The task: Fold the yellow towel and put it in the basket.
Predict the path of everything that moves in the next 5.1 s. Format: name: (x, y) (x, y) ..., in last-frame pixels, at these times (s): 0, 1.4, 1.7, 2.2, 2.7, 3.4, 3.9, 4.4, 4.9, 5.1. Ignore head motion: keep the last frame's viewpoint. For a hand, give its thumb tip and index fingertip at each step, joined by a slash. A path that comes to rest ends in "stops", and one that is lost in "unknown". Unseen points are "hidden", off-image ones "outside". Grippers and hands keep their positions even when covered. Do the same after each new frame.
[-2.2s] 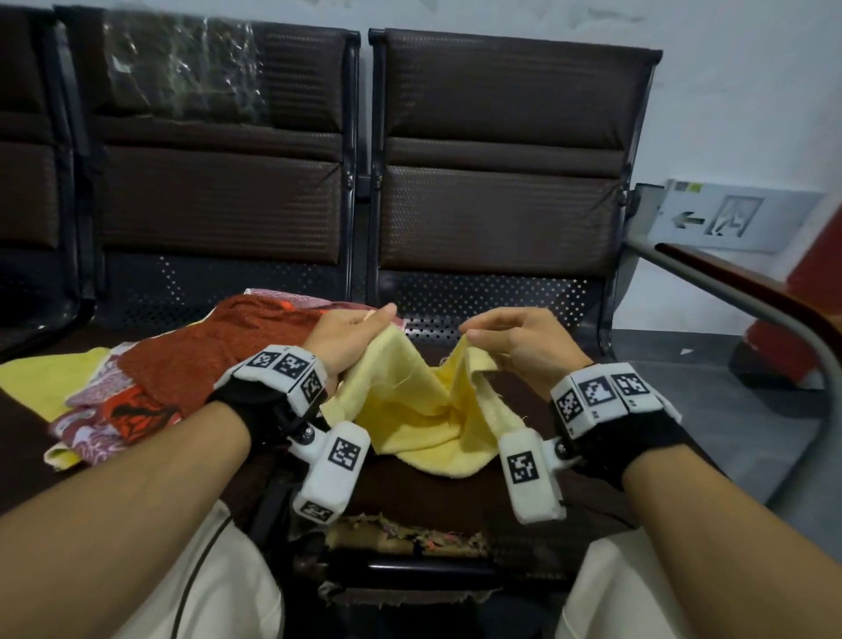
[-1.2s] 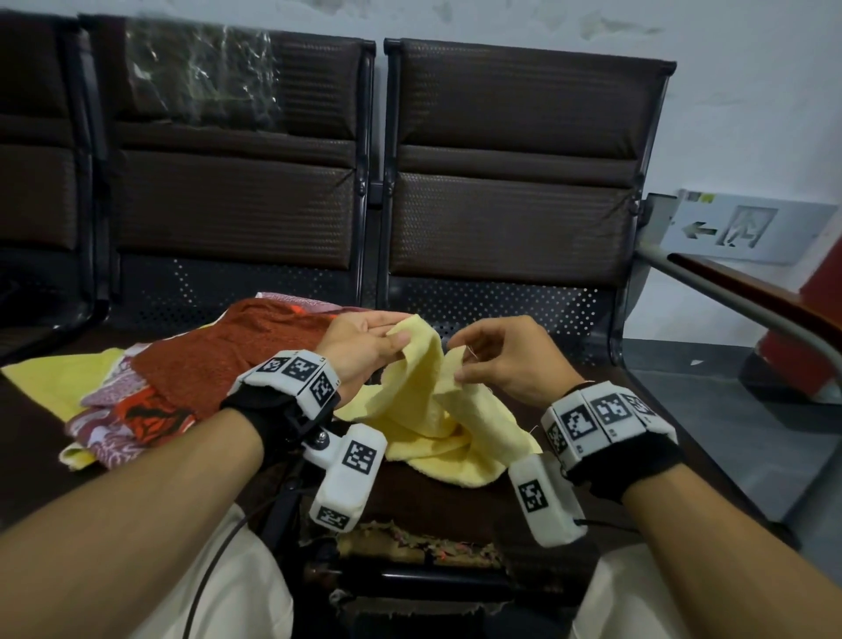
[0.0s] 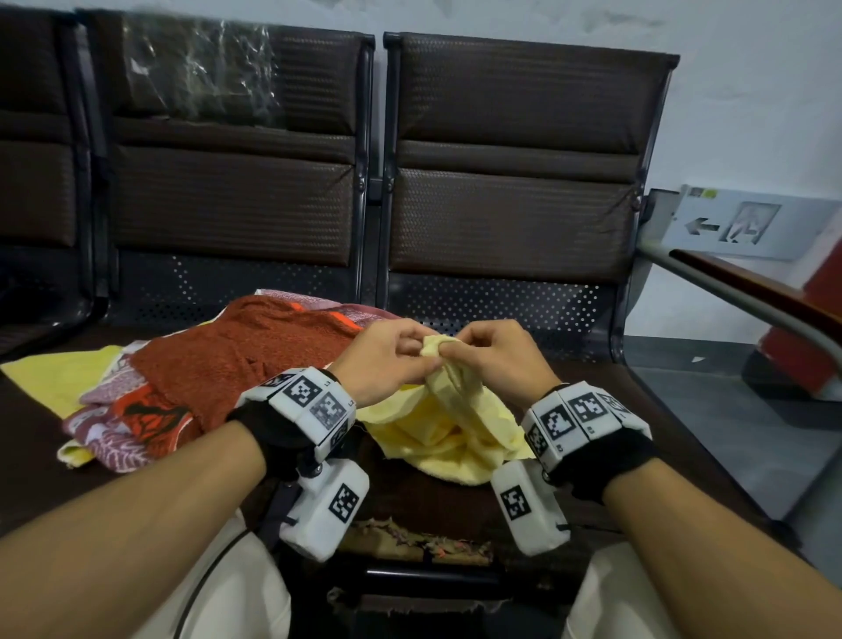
pale yellow towel: (445, 415) (427, 388) (425, 390) (442, 363) (481, 373) (455, 466) (444, 484) (441, 492) (442, 480) (443, 482)
left hand: (439, 363)/(444, 344) (313, 292)/(330, 281) (306, 292)/(319, 285) (300, 249)/(312, 251) (251, 113)/(271, 115) (380, 313)/(388, 315) (421, 330)/(425, 328) (439, 340)/(446, 340) (416, 325)/(432, 325) (415, 314)/(427, 312)
right hand: (438, 345)/(445, 357) (545, 385)/(539, 360) (549, 381)/(546, 372) (588, 268)/(593, 267) (713, 147)/(724, 185) (513, 341)/(505, 339) (449, 352)/(457, 356) (436, 349)/(447, 358) (479, 379)/(481, 334) (488, 360)/(495, 343)

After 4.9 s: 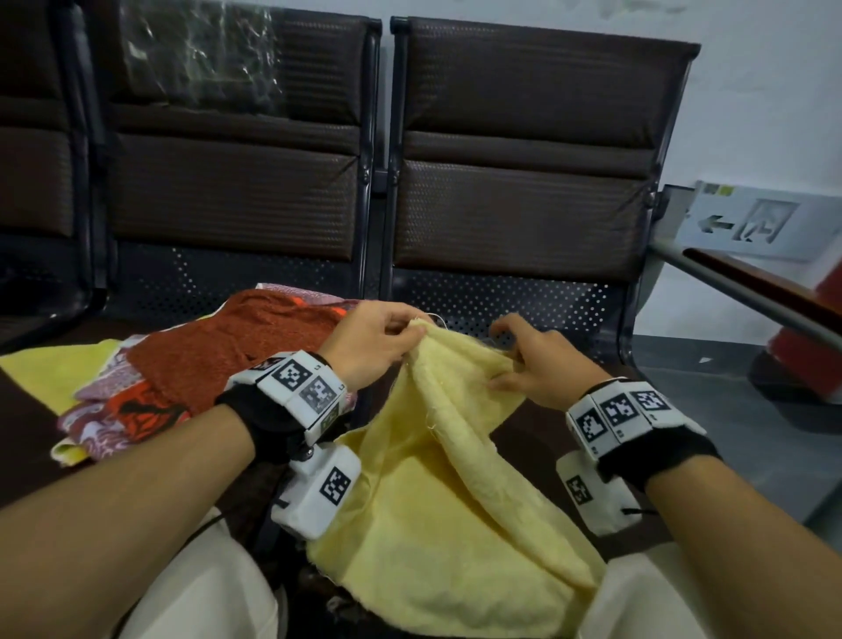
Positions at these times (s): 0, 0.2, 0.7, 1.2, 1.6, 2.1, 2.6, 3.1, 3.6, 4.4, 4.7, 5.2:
pale yellow towel: (447, 487) (449, 498) (459, 476) (511, 200) (520, 527) (499, 477) (486, 465) (500, 478) (487, 491) (478, 482) (638, 478) outside
left hand: (422, 326)/(438, 326) (422, 315)/(434, 313) (398, 207)/(423, 207) (418, 84)/(443, 93) (431, 414)/(450, 412) (438, 385)/(448, 380) (443, 423)/(439, 388) (462, 505)/(467, 479) (433, 456)/(436, 449) (472, 481)/(476, 411) (601, 481)/(584, 421) outside
right hand: (486, 383)/(488, 335) (496, 363)/(503, 345) (538, 253)/(556, 257) (546, 139)/(590, 130) (533, 463)/(564, 457) (542, 430)/(535, 404) (505, 474)/(514, 458) (543, 484)/(518, 468) (527, 479)/(529, 475) (517, 429)/(527, 425) (645, 369)/(642, 340) outside

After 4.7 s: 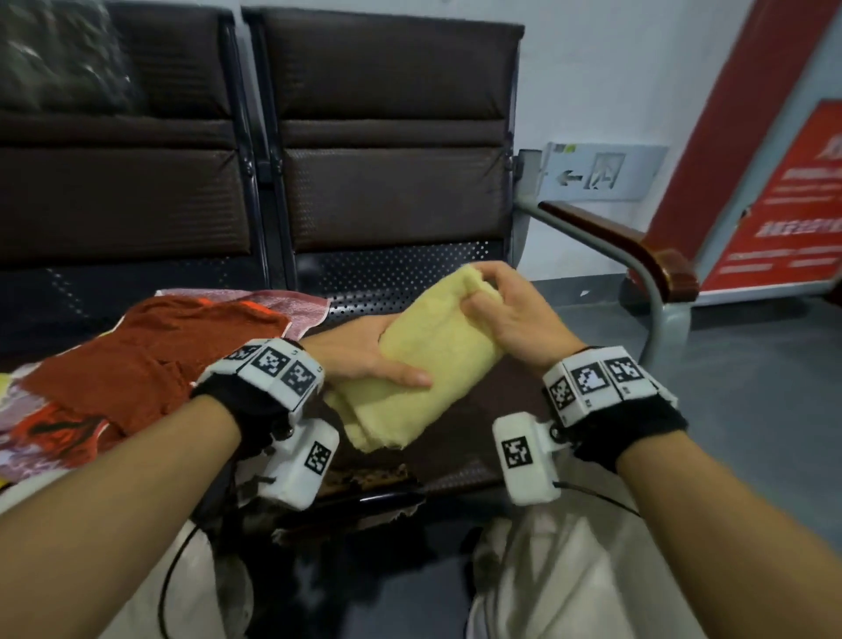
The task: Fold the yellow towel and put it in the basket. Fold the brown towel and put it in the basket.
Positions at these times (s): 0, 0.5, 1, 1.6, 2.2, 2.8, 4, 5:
pale yellow towel: (424, 356) (830, 393) (777, 613) (737, 619) hidden hidden hidden hidden
rust-brown patterned towel: (145, 362) (145, 362) (145, 362) (145, 362) (145, 362) (145, 362) (322, 367) (308, 376)
left hand: (439, 377)/(438, 344) (706, 351)/(663, 323) (718, 584)/(687, 561) (669, 436)/(677, 450) (277, 312)/(282, 311) (178, 428)/(180, 423) (286, 327)/(285, 329) (267, 309)/(267, 315)
right hand: (469, 297)/(464, 277) (829, 344)/(810, 337) (801, 571)/(798, 554) (696, 462)/(686, 460) (365, 296)/(360, 300) (228, 404)/(209, 380) (349, 327)/(347, 311) (342, 330)/(345, 315)

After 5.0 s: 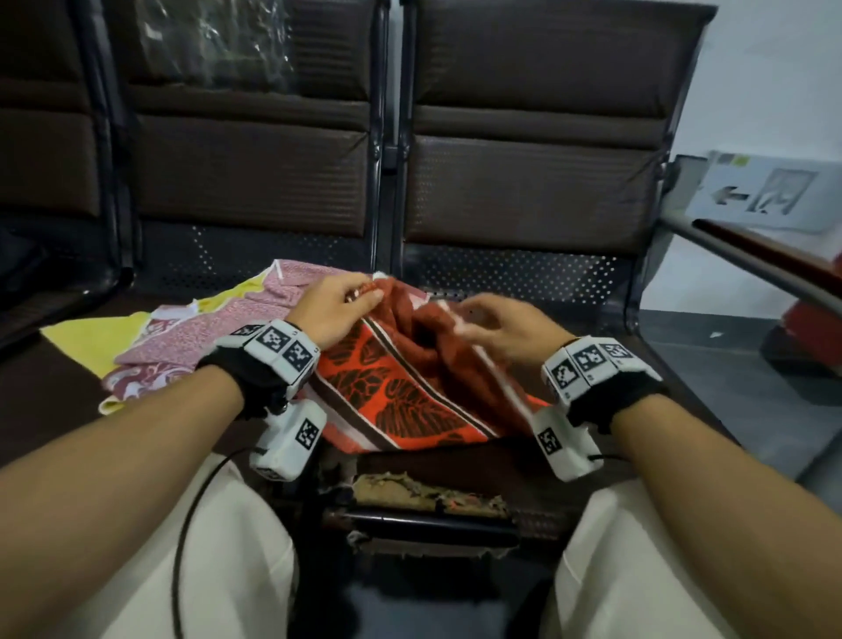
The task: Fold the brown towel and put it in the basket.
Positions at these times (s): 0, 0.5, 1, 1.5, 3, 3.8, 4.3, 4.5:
rust-brown patterned towel: (414, 375) (435, 394) (460, 373) (456, 389) (446, 368) (458, 356) (425, 369) (425, 367)
left hand: (382, 295)/(380, 301) (394, 343)/(400, 349) (422, 279)/(427, 284) (434, 336)/(443, 307) (449, 317)/(443, 298) (408, 232)/(421, 244) (343, 238)/(353, 248) (329, 238)/(342, 245)
right hand: (454, 332)/(458, 315) (550, 445)/(550, 425) (503, 288)/(508, 289) (460, 319)/(467, 333) (443, 283)/(452, 300) (469, 291)/(509, 308) (535, 358)/(542, 348) (547, 356)/(565, 359)

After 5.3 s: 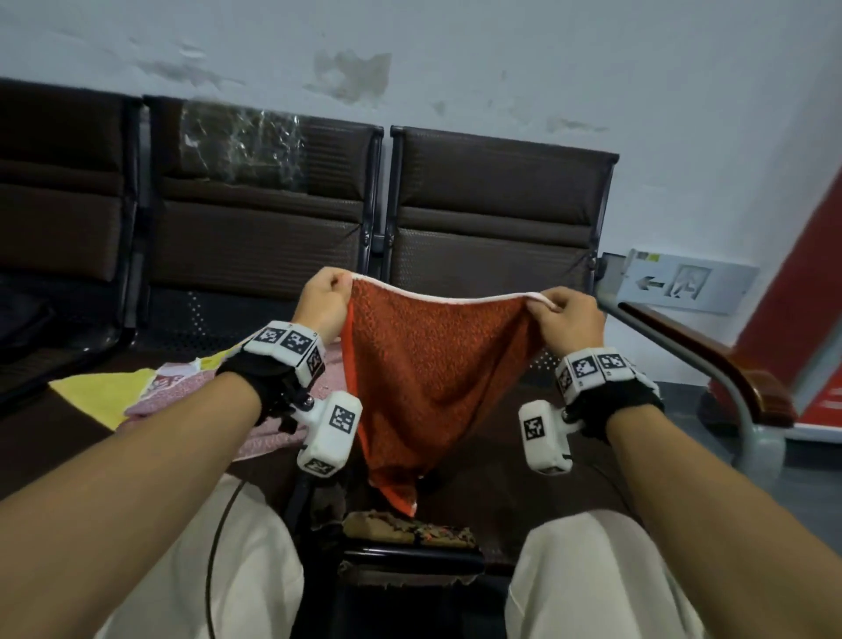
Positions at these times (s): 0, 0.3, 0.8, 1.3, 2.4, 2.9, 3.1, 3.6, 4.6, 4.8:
rust-brown patterned towel: (428, 375) (440, 363) (435, 416) (431, 437) (435, 452) (442, 454) (446, 444) (455, 315) (461, 452) (456, 456)
left hand: (347, 273)/(358, 278) (341, 196)/(352, 204) (334, 298)/(336, 301) (396, 339)/(399, 342) (434, 370)/(437, 366) (416, 357)/(420, 360) (409, 348)/(412, 341) (415, 209)/(420, 206) (419, 394)/(427, 390) (422, 396)/(425, 388)
right hand: (531, 301)/(530, 299) (568, 242)/(572, 236) (543, 326)/(546, 330) (477, 346)/(473, 348) (433, 374)/(441, 375) (473, 389)/(470, 373) (479, 352)/(480, 343) (511, 215)/(500, 210) (485, 425)/(490, 399) (487, 446)/(493, 401)

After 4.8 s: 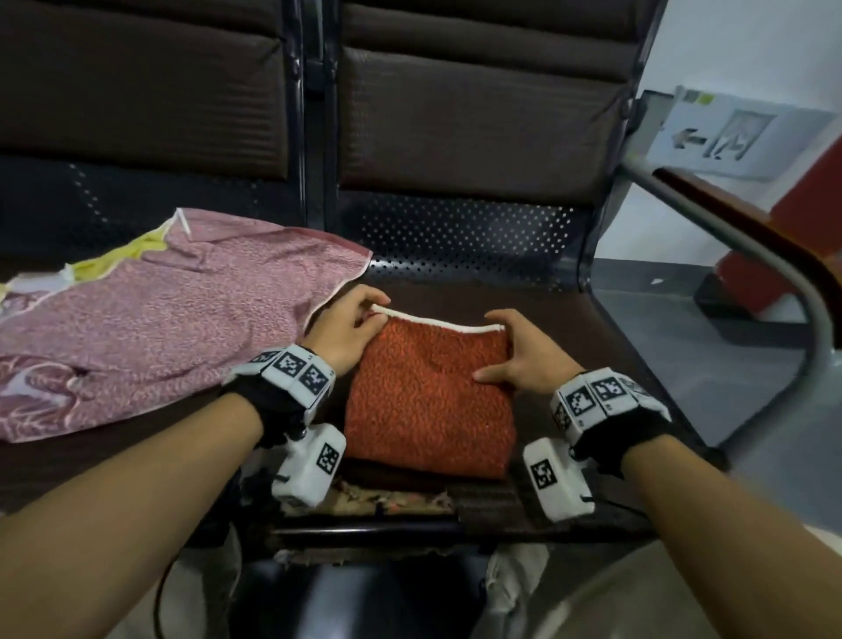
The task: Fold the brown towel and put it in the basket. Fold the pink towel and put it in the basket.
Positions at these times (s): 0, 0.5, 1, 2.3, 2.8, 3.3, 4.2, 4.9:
rust-brown patterned towel: (432, 393) (408, 395) (424, 426) (390, 419) outside outside outside hidden
left hand: (385, 318)/(389, 305) (371, 357)/(364, 319) (379, 431)/(393, 400) (352, 420)/(384, 336) (656, 467)/(622, 408) outside outside (380, 295)/(380, 298)
right hand: (472, 380)/(482, 318) (446, 472)/(443, 409) (458, 448)/(446, 409) (432, 379)/(452, 360) (820, 379)/outside outside outside (460, 290)/(453, 286)

